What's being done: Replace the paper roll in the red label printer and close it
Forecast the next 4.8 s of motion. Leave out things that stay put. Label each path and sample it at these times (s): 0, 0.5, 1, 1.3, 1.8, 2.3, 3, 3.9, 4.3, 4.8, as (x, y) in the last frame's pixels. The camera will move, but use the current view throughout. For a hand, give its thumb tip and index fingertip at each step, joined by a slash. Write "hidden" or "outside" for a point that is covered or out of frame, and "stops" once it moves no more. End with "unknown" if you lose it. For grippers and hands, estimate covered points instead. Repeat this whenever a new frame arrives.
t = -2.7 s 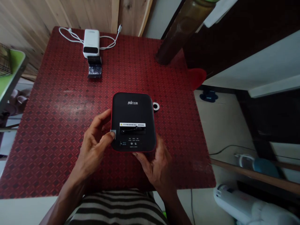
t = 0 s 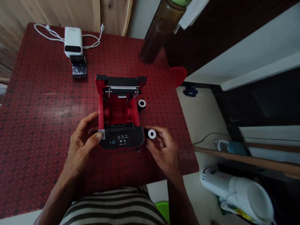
black paper roll with wide core: (141, 105) (141, 105) (142, 105) (150, 102) (139, 116) (114, 113) (113, 114) (115, 115) (117, 117) hidden
left hand: (103, 129)/(100, 113) (103, 129)/(99, 113) (103, 129)/(100, 113) (103, 129)/(100, 113) (103, 129)/(100, 115) (103, 130)/(100, 115) (103, 130)/(101, 115) (94, 104)/(94, 96) (99, 69)/(109, 88) (111, 120)/(102, 103)
right hand: (147, 137)/(147, 129) (147, 146)/(148, 126) (137, 110)/(140, 100) (142, 107)/(144, 101) (136, 126)/(134, 112) (122, 114)/(117, 115) (125, 118)/(110, 121) (125, 126)/(119, 134) (128, 135)/(118, 138) (127, 135)/(119, 135)

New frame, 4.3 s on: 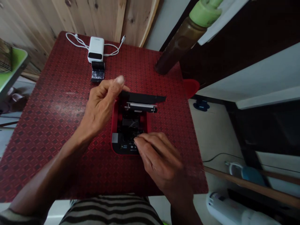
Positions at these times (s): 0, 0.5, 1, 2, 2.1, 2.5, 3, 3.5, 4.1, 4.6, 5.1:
black paper roll with wide core: (131, 122) hidden hidden hidden hidden (130, 120) (130, 120) (127, 118) (126, 114) (166, 113) (162, 118)
left hand: (124, 77)/(129, 95) (125, 125)/(117, 106) (125, 124)/(118, 108) (120, 132)/(117, 114) (121, 131)/(117, 114) (119, 132)/(116, 114) (118, 132)/(115, 116) stops
right hand: (140, 141)/(131, 143) (139, 141)/(132, 140) (138, 141)/(134, 137) (139, 151)/(158, 132) (139, 151)/(158, 132) (141, 151)/(158, 131) (139, 121)/(127, 120) (132, 115)/(122, 111) (131, 115)/(124, 111) (156, 119)/(160, 110) (155, 121)/(158, 116)

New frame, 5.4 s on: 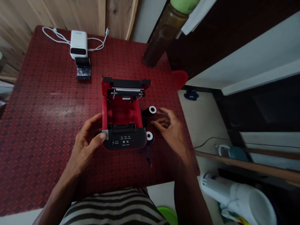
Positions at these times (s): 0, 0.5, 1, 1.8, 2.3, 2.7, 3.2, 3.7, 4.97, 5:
black paper roll with thick white end: (149, 137) (147, 136) (144, 127) (119, 117) (119, 117) (119, 117) (118, 118) (117, 117) (121, 119) (121, 119)
left hand: (108, 130)/(105, 115) (107, 130)/(104, 115) (107, 130)/(104, 116) (107, 130)/(104, 116) (107, 130)/(105, 116) (107, 130)/(104, 115) (107, 130)/(104, 116) (108, 130)/(105, 116) (110, 99)/(107, 84) (110, 95)/(108, 83)
right hand: (152, 121)/(155, 111) (143, 139)/(140, 132) (136, 130)/(137, 114) (124, 117)/(118, 120) (120, 114)/(116, 119) (120, 114)/(114, 118) (121, 116)/(112, 121) (127, 125)/(113, 124) (133, 131)/(127, 135) (133, 131)/(127, 135)

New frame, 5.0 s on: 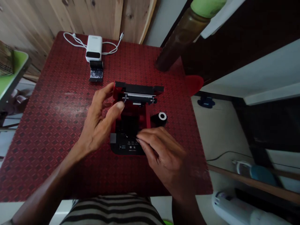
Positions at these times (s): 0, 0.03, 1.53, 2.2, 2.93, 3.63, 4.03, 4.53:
black paper roll with thick white end: (130, 123) (130, 123) hidden hidden (131, 122) (127, 119) (127, 119) (145, 124)
left hand: (121, 103)/(119, 88) (121, 99)/(121, 86) (116, 126)/(113, 112) (116, 133)/(114, 114) (117, 132)/(114, 113) (128, 153)/(112, 115) stops
right hand: (141, 136)/(135, 141) (141, 136)/(135, 141) (140, 145)/(141, 135) (136, 152)/(155, 128) (134, 153)/(162, 128) (127, 121)/(121, 122) (127, 116)/(122, 117) (142, 126)/(138, 123)

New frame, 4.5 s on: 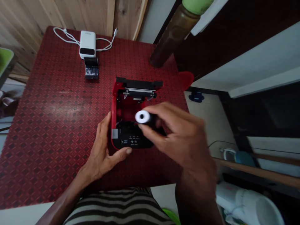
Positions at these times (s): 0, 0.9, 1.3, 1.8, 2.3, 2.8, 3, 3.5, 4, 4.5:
black paper roll with thick white end: (146, 118) (167, 137) (164, 143) (154, 134) stops
black paper roll with wide core: (159, 112) (159, 112) (159, 112) (159, 112) (159, 111) (199, 105) (161, 119) (129, 116) (126, 119) (127, 121)
right hand: (143, 120)/(139, 117) (159, 137)/(164, 132) (156, 144)/(159, 141) (150, 139)/(150, 128) (154, 118)/(157, 105) (175, 113)/(188, 99) (150, 125)/(149, 113) (135, 117)/(129, 120) (132, 122)/(122, 121) (131, 119)/(124, 124)

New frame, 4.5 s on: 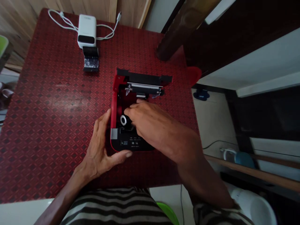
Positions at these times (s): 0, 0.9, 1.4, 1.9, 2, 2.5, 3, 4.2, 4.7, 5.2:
red and black label printer: (135, 114) (135, 114) (135, 115) (139, 117) (141, 118) (136, 120) (135, 120) (135, 121) (135, 120) (135, 116)
black paper roll with wide core: (127, 120) (128, 114) (130, 118) (135, 122) (135, 122) hidden hidden hidden (132, 118) (129, 114)
left hand: (132, 151)/(114, 108) (132, 151)/(114, 108) (119, 146)/(113, 110) (123, 72)/(130, 59) (126, 75)/(136, 71) (119, 123)/(110, 95) (121, 121)/(117, 100) (115, 127)/(114, 110) stops
right hand: (132, 118)/(125, 123) (133, 112)/(123, 115) (135, 121)/(131, 132) (147, 149)/(138, 145) (148, 150)/(138, 144) (143, 145)/(137, 146) (139, 142)/(136, 138) (136, 149)/(166, 127) (136, 150)/(162, 126) (134, 111)/(122, 113)

